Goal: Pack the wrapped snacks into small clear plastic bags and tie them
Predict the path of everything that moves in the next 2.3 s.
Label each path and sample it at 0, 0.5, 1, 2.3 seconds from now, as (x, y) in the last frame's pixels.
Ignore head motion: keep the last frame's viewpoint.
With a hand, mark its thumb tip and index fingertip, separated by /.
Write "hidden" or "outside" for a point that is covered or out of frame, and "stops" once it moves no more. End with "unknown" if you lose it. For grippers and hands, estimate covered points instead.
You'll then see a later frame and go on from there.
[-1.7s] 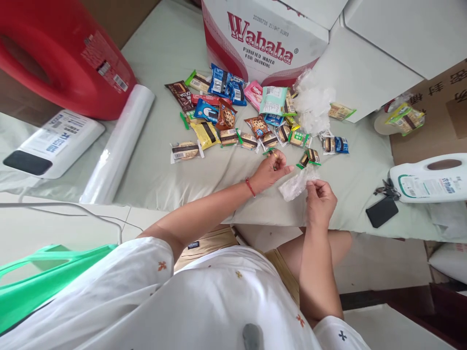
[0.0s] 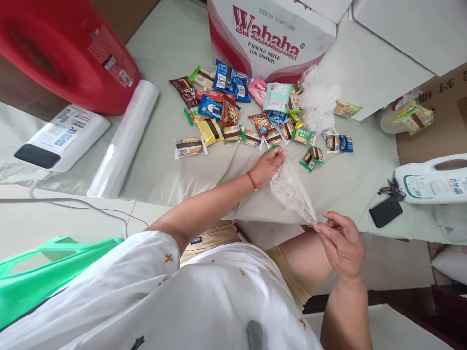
small clear plastic bag: (292, 191) (296, 188) (281, 199) (290, 191)
left hand: (291, 148)/(281, 160) (285, 157)/(279, 166) (249, 158)/(241, 164) (302, 211)/(287, 211)
right hand: (318, 228)/(314, 224) (306, 201)/(306, 196) (321, 216)/(321, 216) (314, 212)/(308, 211)

